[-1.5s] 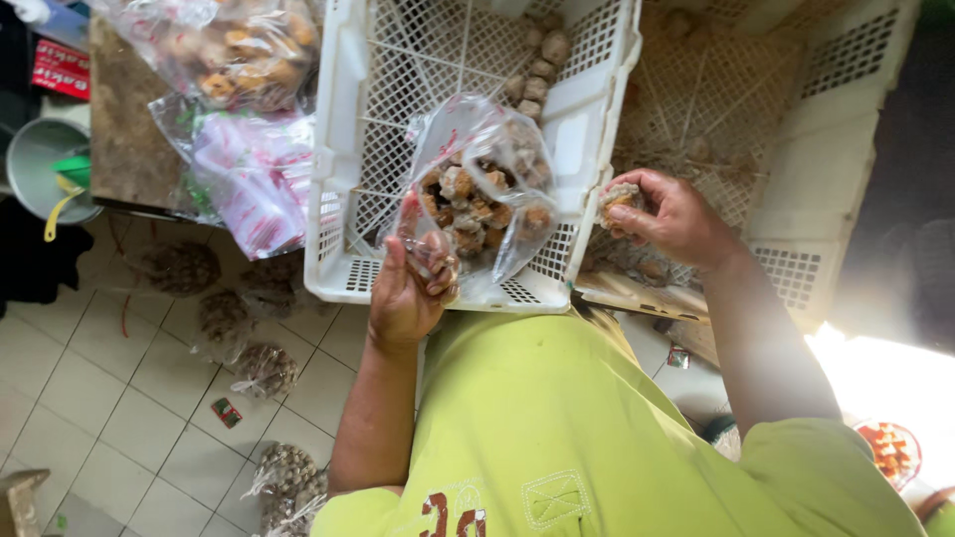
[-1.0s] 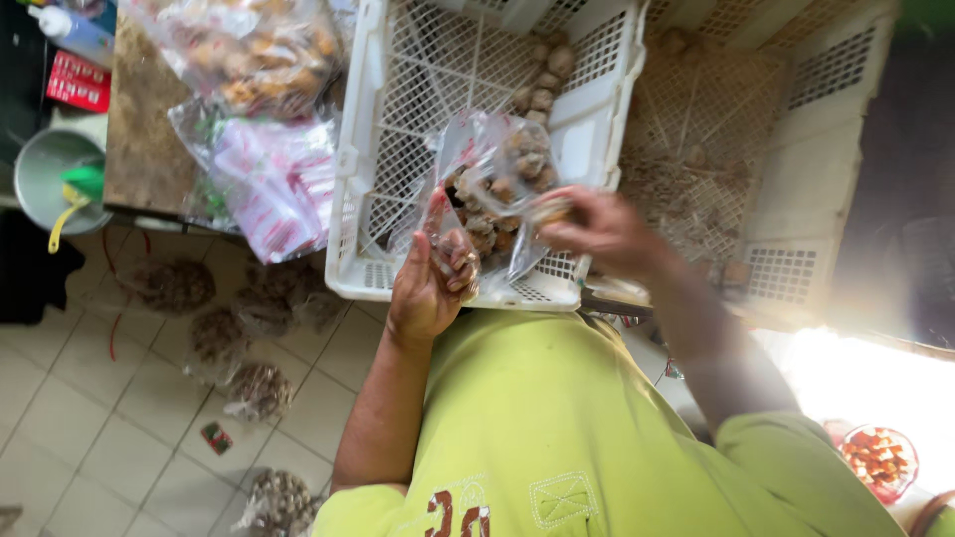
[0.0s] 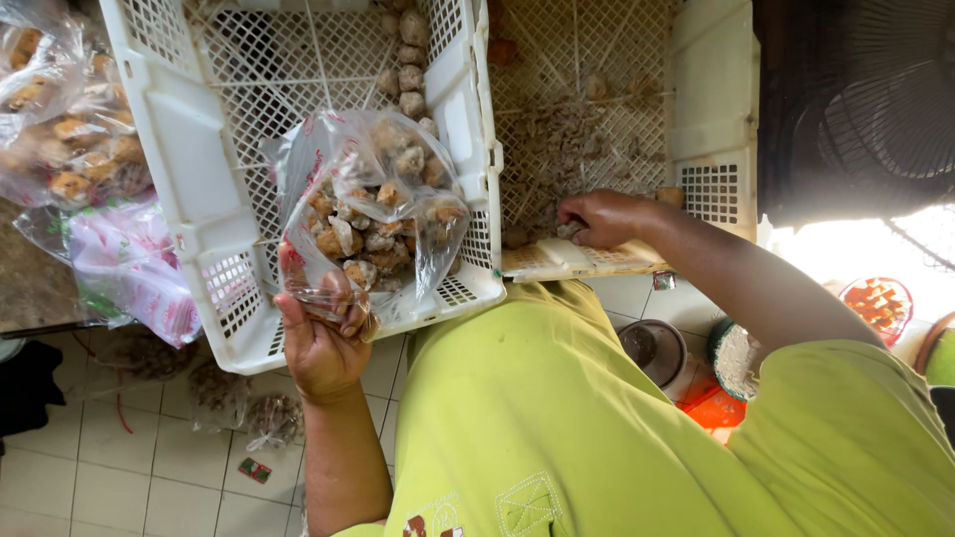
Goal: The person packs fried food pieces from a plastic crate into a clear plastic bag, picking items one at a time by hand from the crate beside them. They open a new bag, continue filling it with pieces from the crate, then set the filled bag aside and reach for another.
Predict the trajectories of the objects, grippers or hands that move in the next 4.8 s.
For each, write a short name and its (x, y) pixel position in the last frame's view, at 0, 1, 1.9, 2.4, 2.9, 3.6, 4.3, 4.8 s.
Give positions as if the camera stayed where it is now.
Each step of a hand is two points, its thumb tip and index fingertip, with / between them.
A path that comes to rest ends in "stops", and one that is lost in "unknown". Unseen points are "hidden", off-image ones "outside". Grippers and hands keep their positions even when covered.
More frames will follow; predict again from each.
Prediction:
fried food piece: (570, 228) (381, 251) hidden hidden hidden hidden hidden hidden
fried food piece: hidden (623, 228) (583, 202) (561, 188) (386, 245) hidden hidden hidden
fried food piece: (670, 197) (670, 197) (670, 197) (670, 197) (670, 197) (660, 164) (649, 124) (375, 263)
left hand: (276, 300)/(286, 246) (297, 286)/(315, 227) (284, 299)/(295, 247) (291, 297)/(304, 240) (293, 292)/(310, 233) (283, 305)/(293, 252) (267, 318)/(281, 270) (287, 299)/(300, 248)
right hand: (576, 244)/(566, 222) (410, 260)/(390, 239) (635, 218)/(632, 186) (562, 202)/(554, 179) (401, 234)/(382, 226) (666, 177)/(655, 162) (646, 110)/(634, 116) (377, 294)/(357, 245)

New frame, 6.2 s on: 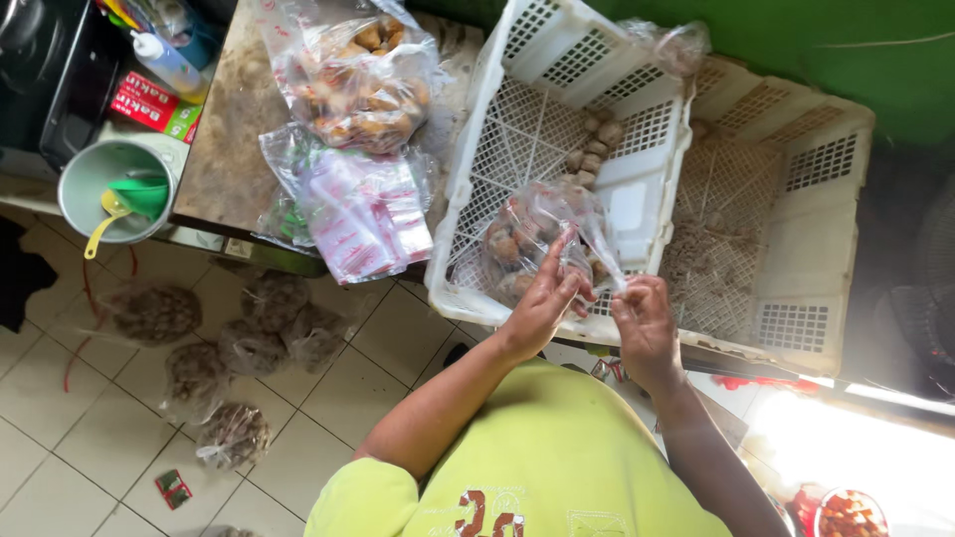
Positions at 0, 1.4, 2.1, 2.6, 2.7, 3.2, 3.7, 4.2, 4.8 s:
clear plastic bag of fried pieces: (545, 246) (609, 256) (363, 465) hidden hidden hidden (453, 525) (422, 498) (324, 426)
handful of fried food pieces: hidden hidden hidden (688, 192) (655, 178) (694, 171) (741, 163) (799, 154) (373, 2)
left hand: (576, 283)/(568, 234) (468, 517)/(483, 384) (251, 495)/(280, 477) (436, 487)/(447, 492) (442, 482)/(450, 487) (463, 524)/(468, 523) (451, 532)/(456, 533) (406, 490)/(416, 497) (323, 436)/(333, 434)
right hand: (604, 304)/(609, 301) (717, 321)/(727, 307) (743, 231)/(737, 205) (674, 194)/(683, 177) (648, 185)/(653, 165) (640, 150)/(646, 132) (639, 159)/(644, 135) (826, 137)/(790, 131) outside

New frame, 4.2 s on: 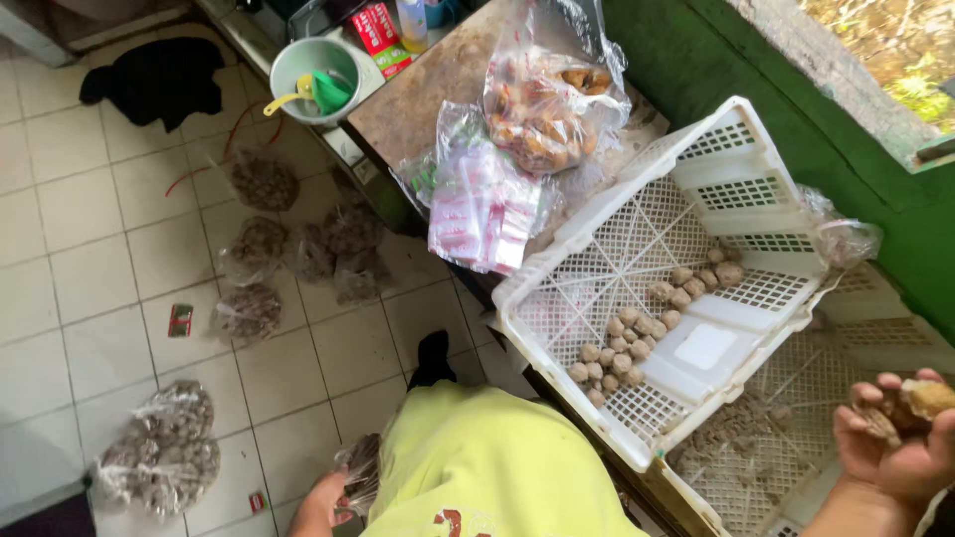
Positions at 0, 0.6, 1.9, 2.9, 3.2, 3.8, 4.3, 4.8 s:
clear plastic bag of fried pieces: (360, 470) (337, 362) (343, 417) (237, 420) (209, 397) (157, 314) (191, 223) (206, 222)
handful of fried food pieces: (910, 406) (602, 54) hidden hidden hidden hidden hidden hidden
left hand: (353, 453)/(355, 466) (322, 360)/(329, 365) (288, 407)/(299, 411) (160, 423)/(188, 416) (58, 430)/(97, 420) (82, 280)/(119, 282) (101, 205)/(142, 211) (229, 310)/(223, 308)
right hand: (949, 407)/(913, 379) (593, 36)/(593, 24) (595, 398)/(606, 380) (314, 349)/(304, 320) (228, 339)/(215, 317) (357, 376)/(377, 370) (363, 413)/(382, 416) (382, 427)/(399, 429)

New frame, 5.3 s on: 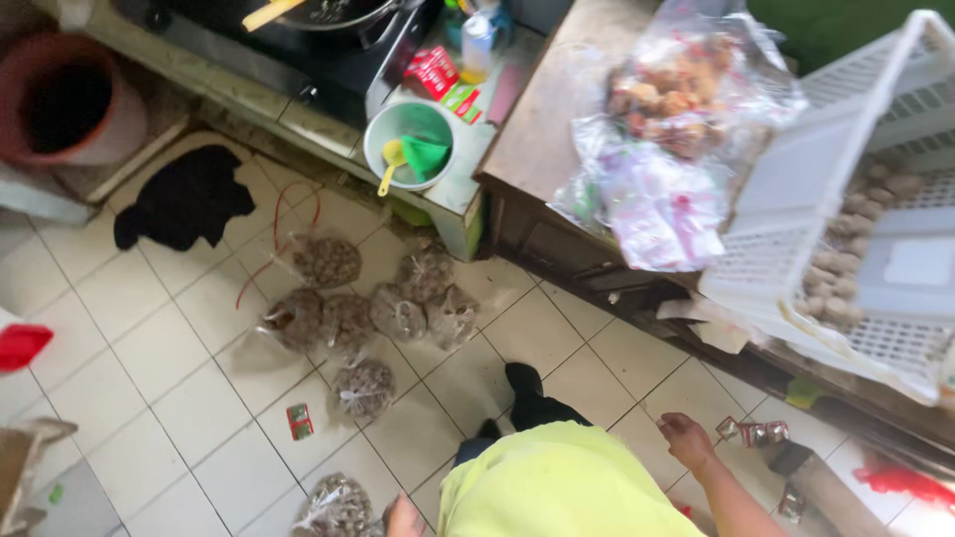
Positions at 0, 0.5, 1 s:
left hand: (415, 460)/(415, 465) (477, 368)/(473, 367) (665, 265)/(673, 241)
right hand: (647, 411)/(649, 406) (682, 519)/(687, 513) (688, 362)/(691, 343)

